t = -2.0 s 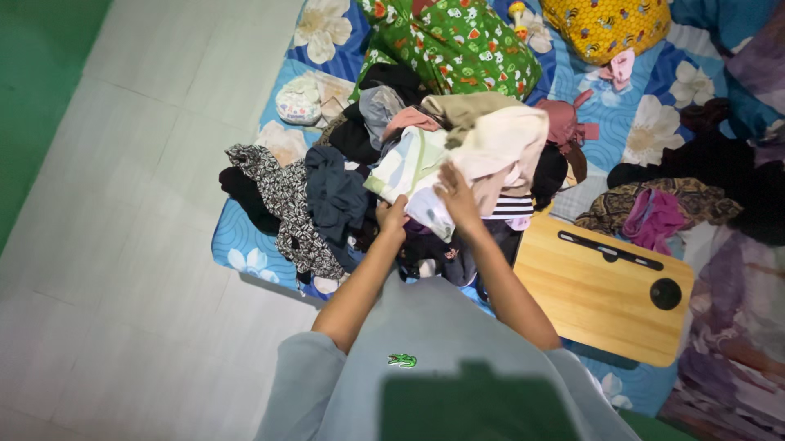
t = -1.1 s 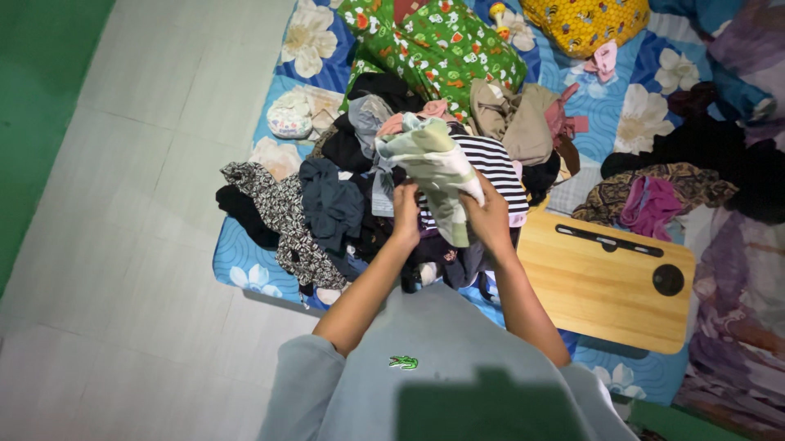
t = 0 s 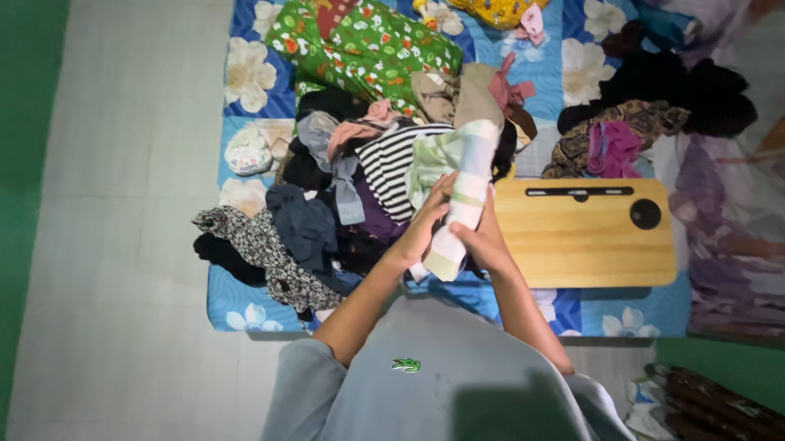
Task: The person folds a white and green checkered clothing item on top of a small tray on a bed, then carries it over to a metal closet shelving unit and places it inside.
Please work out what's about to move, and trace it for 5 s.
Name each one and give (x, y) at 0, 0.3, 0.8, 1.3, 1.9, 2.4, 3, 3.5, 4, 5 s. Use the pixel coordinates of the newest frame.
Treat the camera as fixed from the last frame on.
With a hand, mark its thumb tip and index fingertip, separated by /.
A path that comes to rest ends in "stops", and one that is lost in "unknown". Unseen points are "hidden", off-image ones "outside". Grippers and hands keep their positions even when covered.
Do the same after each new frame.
white and green checkered shirt: (459, 194) (476, 192) (514, 218) (562, 216) (572, 213) (581, 202) (561, 239) (544, 229) (541, 212) (557, 227)
left hand: (447, 208)/(463, 189) (466, 227)/(483, 208) (468, 212)/(475, 198) (491, 179)/(504, 177) (554, 174)/(567, 175) (585, 169)/(589, 170) (600, 211)/(598, 186) (601, 181)/(586, 177) (572, 171)/(559, 153) (541, 201)/(540, 190)
right hand: (450, 225)/(471, 176) (500, 212)/(512, 175) (567, 218)/(551, 200) (612, 213)/(608, 208) (553, 247)/(581, 198) (545, 239)/(561, 214) (581, 202)/(572, 203) (542, 253)/(551, 206) (577, 226)/(575, 212) (609, 196)/(604, 177)

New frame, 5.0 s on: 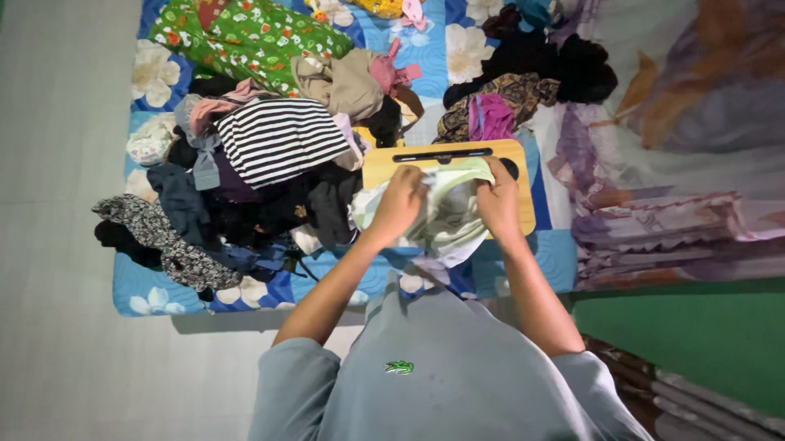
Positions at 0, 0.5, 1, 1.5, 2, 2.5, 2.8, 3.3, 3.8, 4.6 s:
white and green checkered shirt: (439, 211) (438, 196) (438, 209) (435, 210) (446, 205) (423, 187) (424, 183) (419, 176) stops
left hand: (424, 187)/(423, 176) (400, 137)/(396, 133) (399, 203)/(391, 190) (393, 225)/(384, 197) (397, 203)/(408, 187) (394, 160)/(390, 122) (398, 139)/(387, 117) (412, 157)/(405, 140) (417, 181)/(412, 165) (422, 187)/(410, 183)
right hand: (482, 176)/(473, 158) (492, 181)/(482, 158) (499, 173)/(490, 168) (502, 185)/(494, 172) (518, 195)/(506, 173) (470, 135)/(474, 128) (456, 129)/(461, 118) (436, 136)/(441, 114) (427, 185)/(421, 161) (428, 198)/(425, 175)

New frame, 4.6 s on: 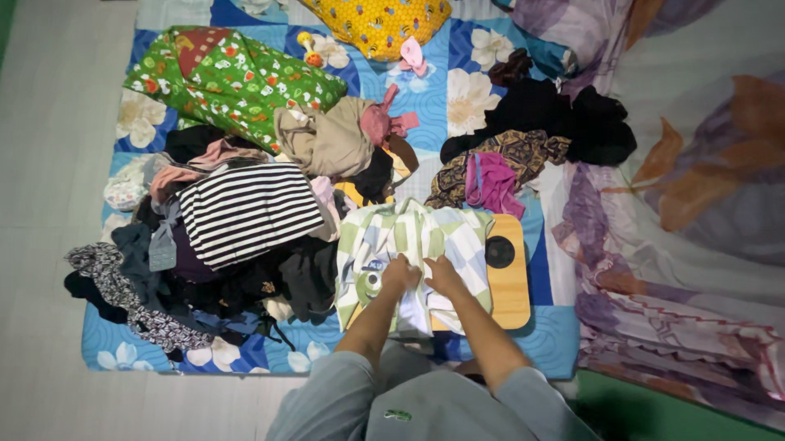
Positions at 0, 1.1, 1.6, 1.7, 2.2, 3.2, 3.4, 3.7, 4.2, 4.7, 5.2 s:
left hand: (417, 268)/(405, 261) (426, 314)/(416, 306) (427, 270)/(413, 255) (428, 277)/(412, 258) (407, 253)/(403, 256) (416, 254)/(417, 252) (417, 255)/(420, 253) (411, 250)/(419, 247) (417, 250)/(414, 244) (419, 248)/(417, 244) (420, 246)/(410, 237)
right hand: (424, 282)/(422, 255) (433, 307)/(428, 307) (425, 272)/(425, 261) (423, 268)/(420, 252) (422, 268)/(422, 258) (419, 255)/(418, 253) (419, 258)/(418, 256) (421, 255)/(424, 252) (418, 254)/(418, 253) (420, 257)/(424, 241) (423, 259)/(424, 242)

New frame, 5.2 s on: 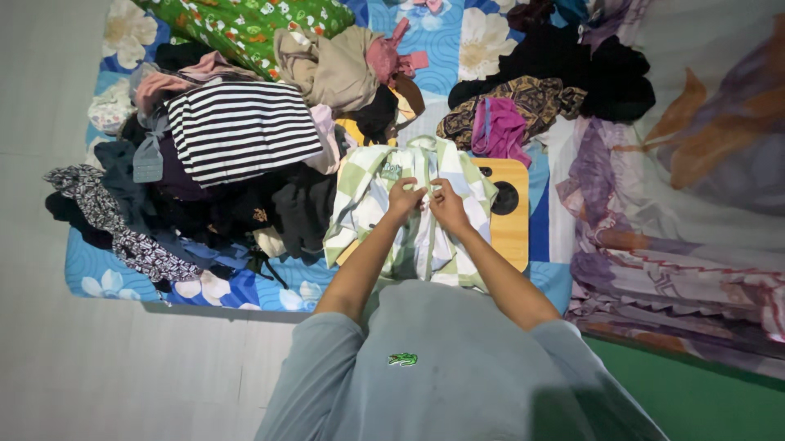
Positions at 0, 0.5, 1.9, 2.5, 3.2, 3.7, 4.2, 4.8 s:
white and green checkered shirt: (413, 208) (414, 207) (416, 201) (419, 205) (416, 204) (415, 210) (444, 198) (439, 202)
left hand: (428, 187)/(417, 179) (436, 186)/(419, 171) (419, 211)/(411, 210) (416, 147)/(420, 155) (430, 167)/(429, 173) (463, 170)/(471, 150) (490, 184)/(494, 146) (437, 158)/(437, 141)
right hand: (429, 199)/(432, 182) (432, 196)/(440, 176) (453, 221)/(472, 192) (461, 176)/(467, 167) (458, 181)/(453, 179) (472, 181)/(459, 165) (475, 174)/(486, 161) (499, 166)/(508, 165)

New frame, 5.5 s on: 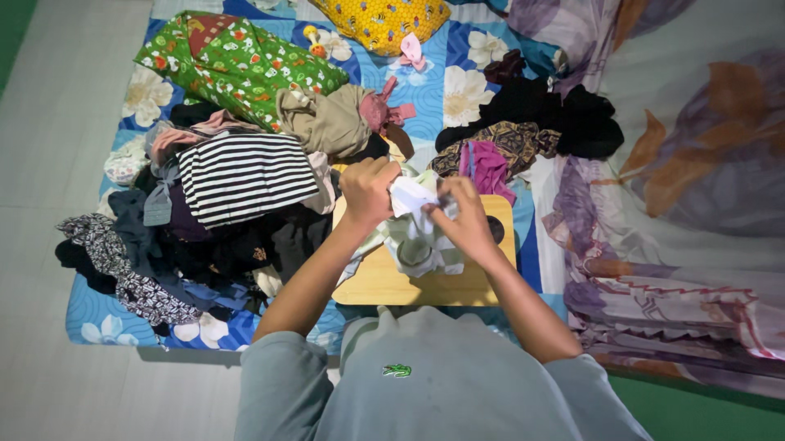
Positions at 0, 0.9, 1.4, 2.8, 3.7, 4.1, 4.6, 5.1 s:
white and green checkered shirt: (412, 227) (407, 219) (404, 203) (427, 208) (436, 124) (421, 155) (405, 222) (412, 225)
left hand: (414, 181)/(392, 178) (403, 187)/(381, 184) (356, 148)/(342, 137) (431, 236)/(422, 207) (433, 133)/(433, 112) (400, 157)/(403, 142) (364, 228)/(368, 222) (372, 218)/(372, 207)
right hand: (426, 208)/(441, 194) (458, 194)/(464, 179) (475, 208)/(485, 180) (474, 220)/(486, 226) (461, 213)/(470, 205) (471, 200)/(474, 195) (468, 241)/(465, 230) (427, 231)/(455, 213)

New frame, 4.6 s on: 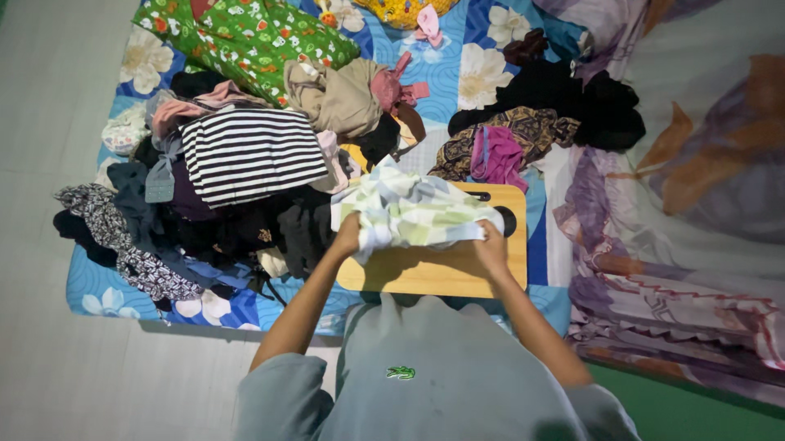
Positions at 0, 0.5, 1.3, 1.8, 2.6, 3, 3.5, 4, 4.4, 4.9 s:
white and green checkered shirt: (411, 211) (418, 214) (457, 144) (441, 143) (434, 189) (433, 197) (428, 206) (422, 212) (432, 208) (424, 215)
left hand: (370, 215)/(374, 209) (378, 204)/(378, 192) (436, 173)/(425, 135) (390, 140)/(389, 121) (374, 231)/(379, 214) (376, 236)/(380, 225) (369, 244)/(364, 242) (359, 269)/(351, 274) (369, 282)/(360, 264) (329, 300)/(323, 291)
right hand: (474, 233)/(472, 222) (433, 221)/(462, 204) (467, 169)/(474, 156) (510, 164)/(506, 149) (507, 248)/(499, 220) (500, 244)/(496, 230) (492, 244)/(492, 234) (496, 257)/(490, 247) (495, 252)/(494, 243) (491, 262)/(490, 252)

